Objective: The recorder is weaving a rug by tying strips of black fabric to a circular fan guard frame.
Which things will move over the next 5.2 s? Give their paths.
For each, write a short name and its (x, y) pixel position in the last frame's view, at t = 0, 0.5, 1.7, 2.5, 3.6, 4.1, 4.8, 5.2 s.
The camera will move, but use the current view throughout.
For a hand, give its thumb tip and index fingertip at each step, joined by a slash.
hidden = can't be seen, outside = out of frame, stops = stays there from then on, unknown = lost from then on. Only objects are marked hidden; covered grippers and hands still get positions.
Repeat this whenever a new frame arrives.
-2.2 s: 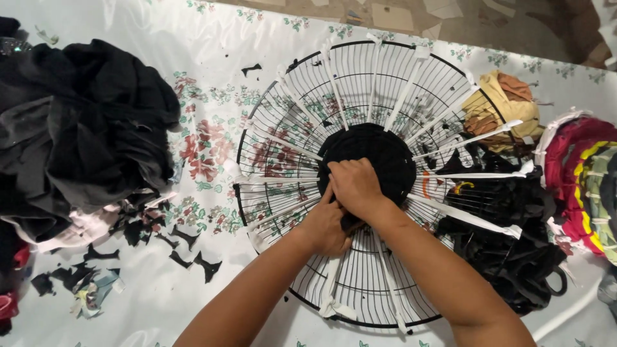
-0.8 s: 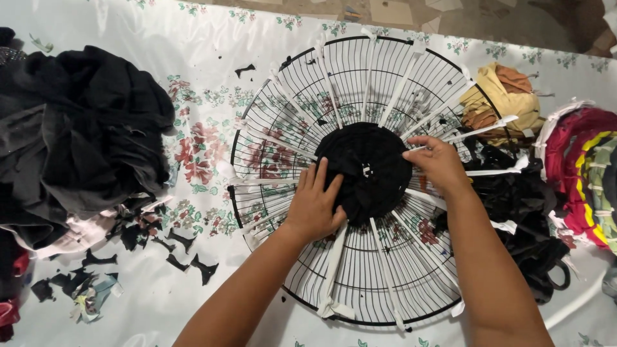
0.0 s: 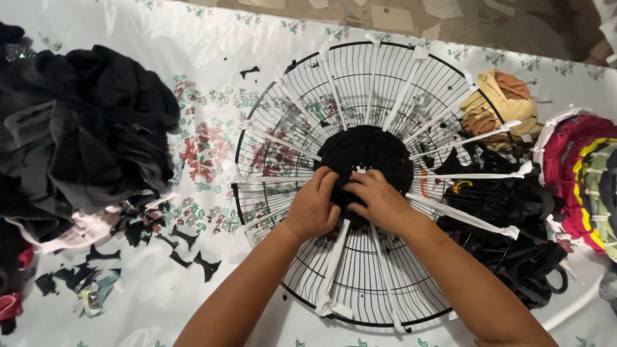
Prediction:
black fabric strip: (342, 193) (340, 182) (312, 184) (348, 185) (321, 179) (333, 184) (331, 201) (371, 204)
left hand: (337, 204)/(336, 174) (356, 234)/(370, 220) (295, 166)/(305, 150) (304, 169)/(308, 157) (299, 169)/(310, 160) (311, 169)/(310, 162) (297, 169)/(308, 162) (311, 171)/(310, 162)
right hand: (353, 209)/(346, 184) (344, 175)/(344, 167) (315, 221)/(315, 209) (392, 165)/(387, 163) (312, 222)/(317, 210) (358, 201)/(351, 196) (347, 212)/(339, 206) (408, 172)/(406, 167)

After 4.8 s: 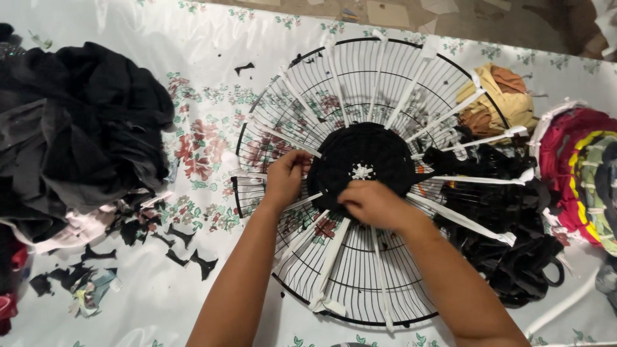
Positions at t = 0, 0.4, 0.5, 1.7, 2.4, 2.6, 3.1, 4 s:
black fabric strip: (333, 198) (372, 200) (353, 197) (339, 209) (413, 182) (424, 180) (366, 188) (432, 176)
left hand: (298, 165)/(309, 158) (312, 167)/(312, 158) (312, 167)/(311, 157) (339, 198)/(344, 168) (348, 214)/(349, 173) (347, 212)/(350, 174) (344, 198)/(350, 172) (341, 198)/(350, 172)
right hand: (348, 208)/(341, 202) (410, 169)/(407, 164) (368, 185)/(368, 173) (341, 223)/(342, 214) (428, 184)/(424, 173) (428, 175)/(425, 165) (381, 195)/(373, 171) (453, 169)/(449, 159)

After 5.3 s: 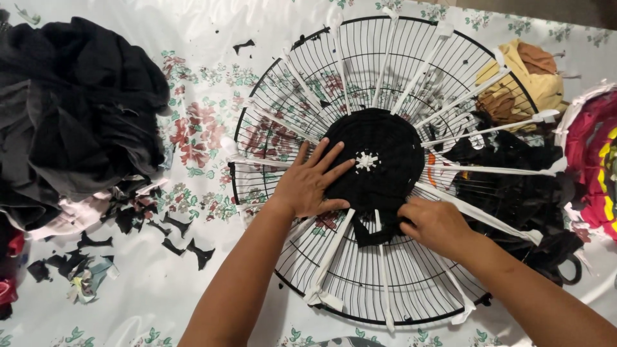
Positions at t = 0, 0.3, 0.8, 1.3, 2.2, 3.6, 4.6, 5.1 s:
black fabric strip: (374, 234) (377, 228) (433, 185) (445, 166) (455, 182) (474, 156) (434, 196) (446, 142)
left hand: (348, 207)/(352, 161) (349, 208)/(352, 160) (344, 189)/(352, 160) (348, 210)/(351, 158) stops
right hand: (403, 229)/(400, 219) (407, 211)/(398, 195) (446, 187)/(436, 161) (482, 141)/(477, 145) (468, 180)/(465, 163) (583, 106)/(571, 106) (450, 161)/(452, 153) (460, 125)/(454, 108)

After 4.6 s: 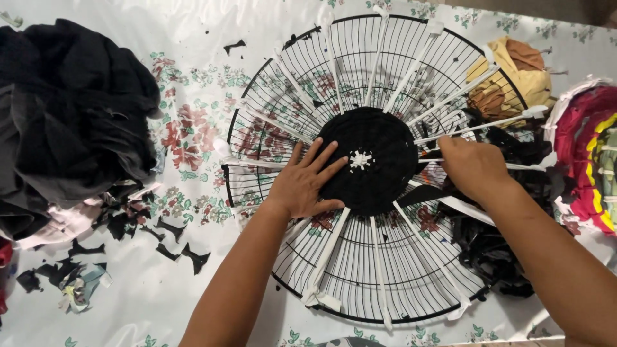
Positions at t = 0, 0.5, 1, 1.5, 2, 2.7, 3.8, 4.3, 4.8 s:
black fabric strip: (429, 193) (439, 139) (433, 157) (439, 153) (431, 120) (437, 123) (413, 98) (374, 86) (395, 75)
right hand: (444, 158)/(446, 150) (453, 122)/(447, 105) (433, 164)/(435, 150) (441, 144)/(444, 144) (446, 121)/(436, 106) (454, 111)/(451, 117) (423, 112)/(429, 100) (371, 70)/(369, 78) (389, 46)/(386, 41)

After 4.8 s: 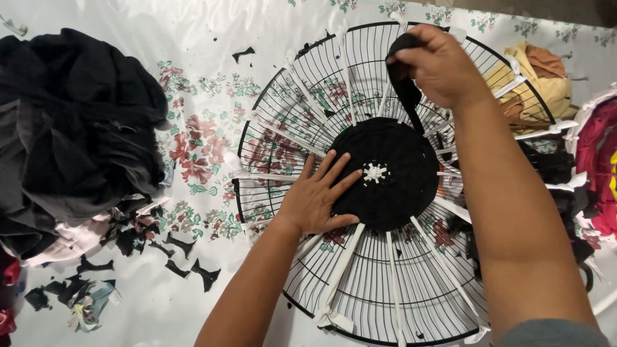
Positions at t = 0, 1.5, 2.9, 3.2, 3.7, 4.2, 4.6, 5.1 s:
black fabric strip: (405, 85) (379, 72) (320, 102) (311, 125) (298, 141) (285, 159) (310, 168) (328, 165)
left hand: (359, 220)/(360, 170) (360, 221)/(359, 170) (358, 223)/(355, 174) (358, 219)/(355, 170) (336, 190)/(333, 162) (338, 193)/(347, 180) (338, 198)/(334, 193) (321, 180)/(317, 177)
right hand: (399, 56)/(395, 51) (347, 84)/(349, 85) (311, 128)/(327, 124) (313, 133)/(307, 118) (298, 150)/(301, 148) (291, 168)/(278, 151) (316, 170)/(315, 166) (326, 172)/(320, 153)

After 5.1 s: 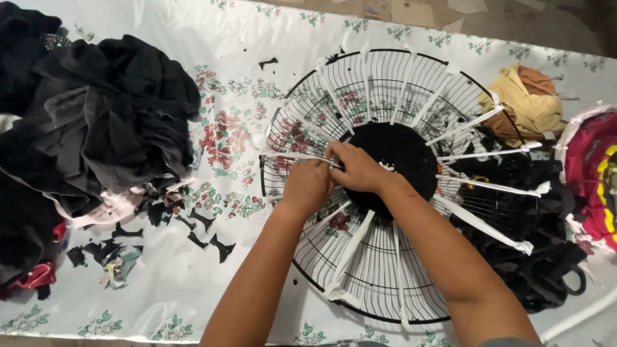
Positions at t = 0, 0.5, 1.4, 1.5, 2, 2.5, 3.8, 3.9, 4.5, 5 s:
black fabric strip: (335, 166) (333, 174) (341, 178) (339, 183) (341, 195) (356, 186) (358, 180) stops
left hand: (329, 179)/(325, 176) (323, 182)/(329, 171) (335, 189)/(333, 168) (335, 192)/(337, 160) (332, 158)/(331, 172) (348, 188)/(331, 196) (349, 173)/(353, 174) (350, 175)/(356, 175) (354, 183)/(358, 178) (358, 185)/(357, 172)
right hand: (333, 172)/(329, 154) (330, 180)/(322, 147) (345, 184)/(334, 153) (349, 192)/(334, 174) (347, 216)/(339, 207) (369, 183)/(367, 179) (368, 181)/(363, 179) (368, 179)/(364, 176) (369, 172)/(364, 174) (367, 178)/(357, 179)

